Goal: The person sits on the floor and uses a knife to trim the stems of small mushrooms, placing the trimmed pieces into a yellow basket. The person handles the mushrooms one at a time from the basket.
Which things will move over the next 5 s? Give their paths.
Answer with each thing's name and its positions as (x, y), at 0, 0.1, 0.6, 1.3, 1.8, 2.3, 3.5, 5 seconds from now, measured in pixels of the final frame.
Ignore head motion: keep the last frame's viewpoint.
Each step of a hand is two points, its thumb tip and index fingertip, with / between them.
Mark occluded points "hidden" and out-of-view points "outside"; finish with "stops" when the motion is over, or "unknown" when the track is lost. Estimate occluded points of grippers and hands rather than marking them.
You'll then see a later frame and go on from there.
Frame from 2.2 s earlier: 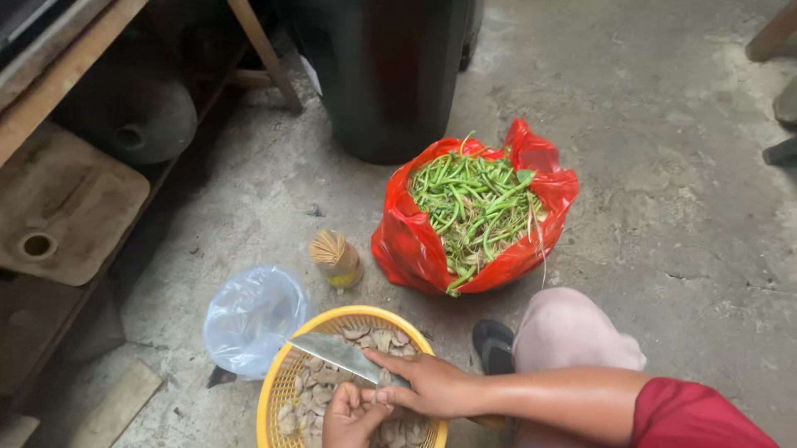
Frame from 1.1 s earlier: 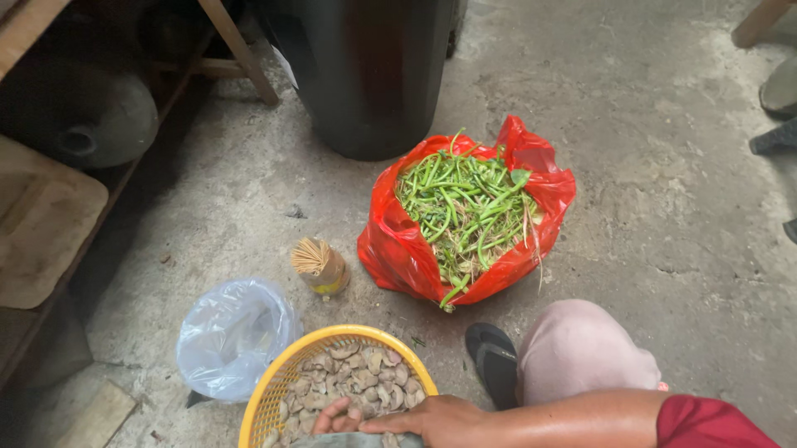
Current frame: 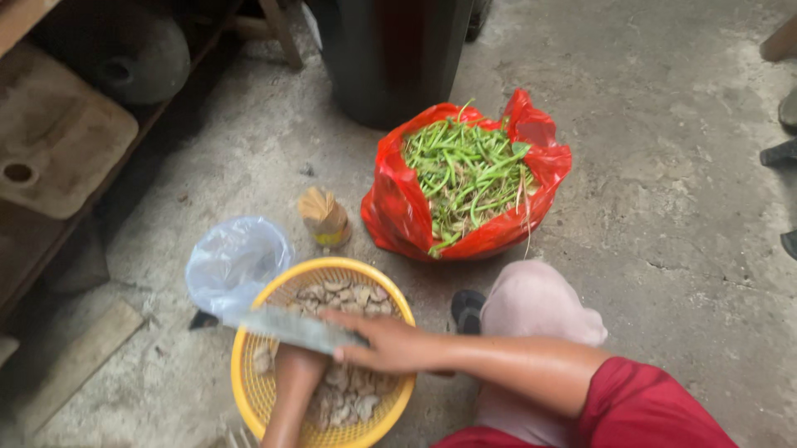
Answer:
large knife with wooden handle: (331, 339) (327, 323) (344, 311) outside (363, 362) (405, 396) outside (407, 420)
grey-beige mushroom piece: hidden hidden (290, 350) outside (362, 420) (374, 410) outside outside
left hand: (327, 332)/(317, 318) (316, 334)/(305, 318) (291, 366)/(284, 339) outside (347, 447)/(344, 410) (359, 442)/(358, 414) outside (400, 426)/(413, 414)
right hand: (338, 353)/(321, 309) (333, 338)/(318, 293) (347, 334)/(342, 286) outside/(470, 435) (383, 405)/(370, 338) (406, 386)/(375, 343) outside/(400, 441) outside/(426, 409)

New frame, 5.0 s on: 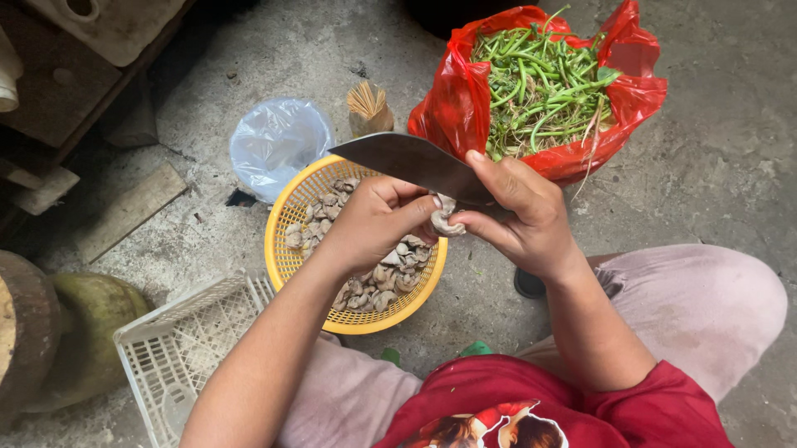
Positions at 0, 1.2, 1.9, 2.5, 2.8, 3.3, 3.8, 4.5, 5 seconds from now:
large knife with wooden handle: (448, 174) (519, 150) (426, 158) (416, 123) (409, 126) (406, 134) (400, 148) (390, 149) (375, 190)
grey-beige mushroom piece: (446, 218) (462, 198) (420, 219) (411, 165) (408, 163) (399, 157) (396, 168) (386, 181) (373, 202)
left hand: (435, 201)/(447, 199) (453, 198)/(458, 172) (425, 231)/(418, 206) (398, 167)/(393, 152) (395, 170)/(395, 157) (386, 168)/(384, 152) (382, 172)/(379, 165) (380, 184)/(381, 172) (366, 206)/(369, 200)
right hand: (454, 225)/(471, 155) (460, 253)/(539, 146) (434, 208)/(445, 155) (406, 181)/(428, 101) (405, 185)/(419, 107) (409, 169)/(407, 118) (408, 177)/(399, 132) (383, 205)/(399, 127) (372, 217)/(378, 165)

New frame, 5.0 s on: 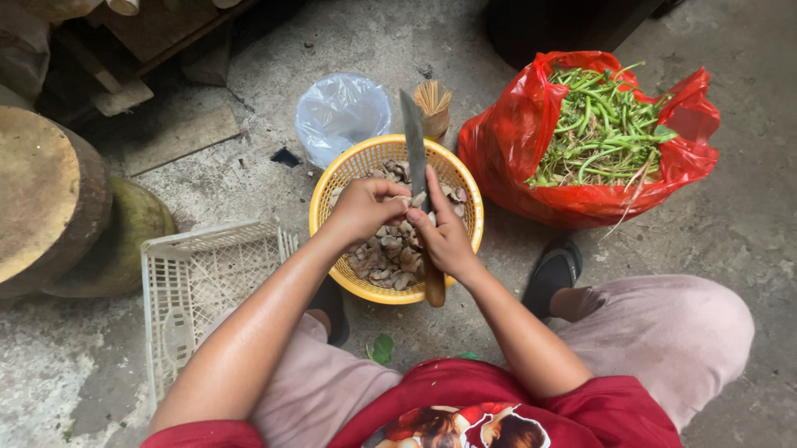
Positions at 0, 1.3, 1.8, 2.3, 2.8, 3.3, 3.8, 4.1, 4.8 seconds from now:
large knife with wooden handle: (420, 189) (450, 135) (501, 118) (502, 130) (491, 135) (460, 156) (456, 133) (441, 135) (433, 146)
grey-beige mushroom piece: hidden hidden hidden (481, 168) (483, 185) (466, 175) (451, 166) (442, 152) hidden
left hand: (406, 202)/(409, 197) (396, 157)/(408, 150) (405, 154)/(404, 157) (465, 166)/(481, 140) (467, 182)/(477, 170) (441, 156)/(443, 144) (438, 173)/(447, 160) (436, 165)/(437, 151) (408, 156)/(400, 153)
right hand: (410, 213)/(428, 167) (452, 163)/(457, 109) (506, 133)/(510, 79) (476, 197)/(513, 106) (476, 207)/(508, 124) (474, 175)/(468, 138) (445, 179)/(466, 108) (439, 166)/(448, 114) (429, 179)/(427, 135)

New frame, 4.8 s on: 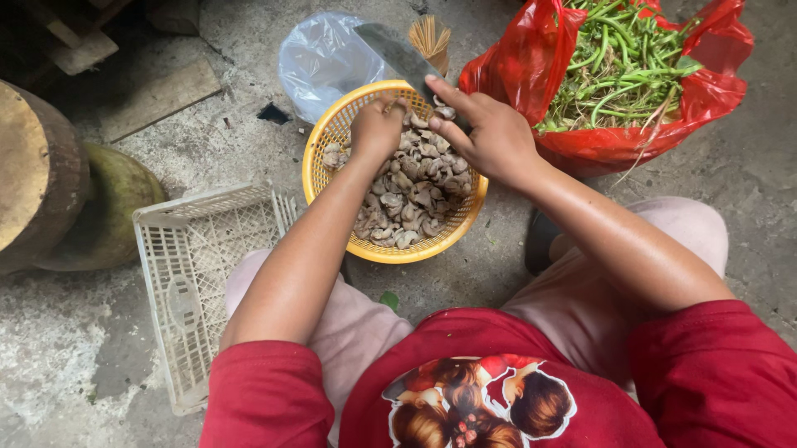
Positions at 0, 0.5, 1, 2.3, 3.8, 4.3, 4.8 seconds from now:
large knife with wooden handle: (433, 90) (436, 82) (478, 103) (453, 71) (439, 80) (430, 90) (472, 83)
grey-beige mushroom piece: hidden hidden (414, 154) (442, 99) (439, 95) (443, 109) hidden
left hand: (407, 104)/(398, 101) (406, 158)/(412, 154) (414, 167)/(422, 143) (429, 113)/(414, 52) (425, 114)/(390, 47) (398, 123)/(383, 76) (355, 140)/(343, 130)
right hand: (431, 128)/(427, 77) (438, 123)/(445, 56) (487, 107)/(477, 63) (457, 98)/(458, 44) (440, 111)/(444, 59) (442, 131)/(441, 72) (457, 130)/(481, 48)

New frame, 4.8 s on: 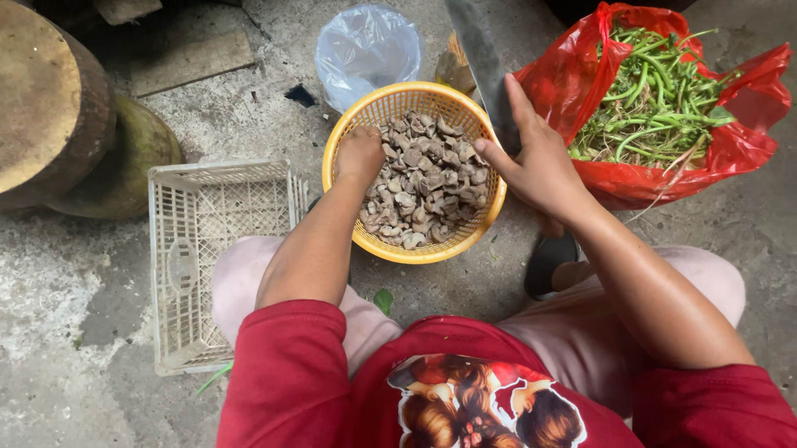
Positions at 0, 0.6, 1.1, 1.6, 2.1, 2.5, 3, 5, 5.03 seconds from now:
large knife with wooden handle: (501, 106) (509, 91) (493, 81) (478, 103) (470, 119) (469, 118) (466, 101) (429, 188) (429, 188)
grey-beige mushroom piece: hidden (482, 119) (480, 127) (467, 131) (431, 103) (459, 133) (468, 126) hidden hidden
left hand: (375, 139)/(365, 127) (462, 137)/(472, 119) (465, 136)/(472, 99) (465, 147)/(471, 119) (425, 100)/(420, 87) (456, 143)/(465, 126) (456, 134)/(460, 121) (407, 93)/(401, 109) (408, 93)/(403, 110)
right hand: (477, 149)/(515, 73) (491, 146)/(532, 67) (484, 153)/(515, 61) (477, 145)/(484, 81) (474, 135)/(467, 96) (461, 139)/(458, 111) (457, 130)/(457, 98) outside outside

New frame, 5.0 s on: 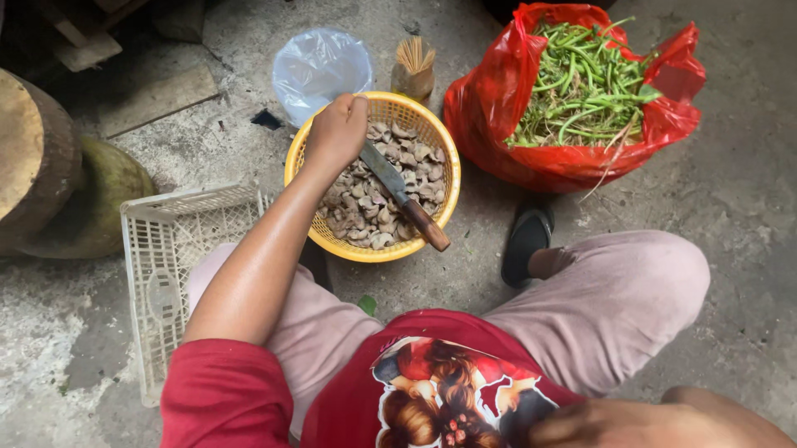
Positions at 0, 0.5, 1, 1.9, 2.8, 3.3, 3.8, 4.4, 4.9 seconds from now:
large knife with wooden handle: (396, 187) (396, 187) (396, 187) (402, 183) (438, 290) (482, 214) (436, 93) (414, 113) (408, 136)
grey-beige mushroom piece: hidden hidden hidden hidden (293, 102) (332, 86) (350, 117) (390, 127) (380, 127)
left hand: (359, 99)/(359, 116) (362, 115)/(374, 135) (394, 123)/(402, 141) (357, 146)/(360, 139) (285, 97)/(286, 82) (329, 94)/(326, 64) (351, 121)/(341, 110) (387, 134)/(380, 118) (379, 127)/(374, 112)

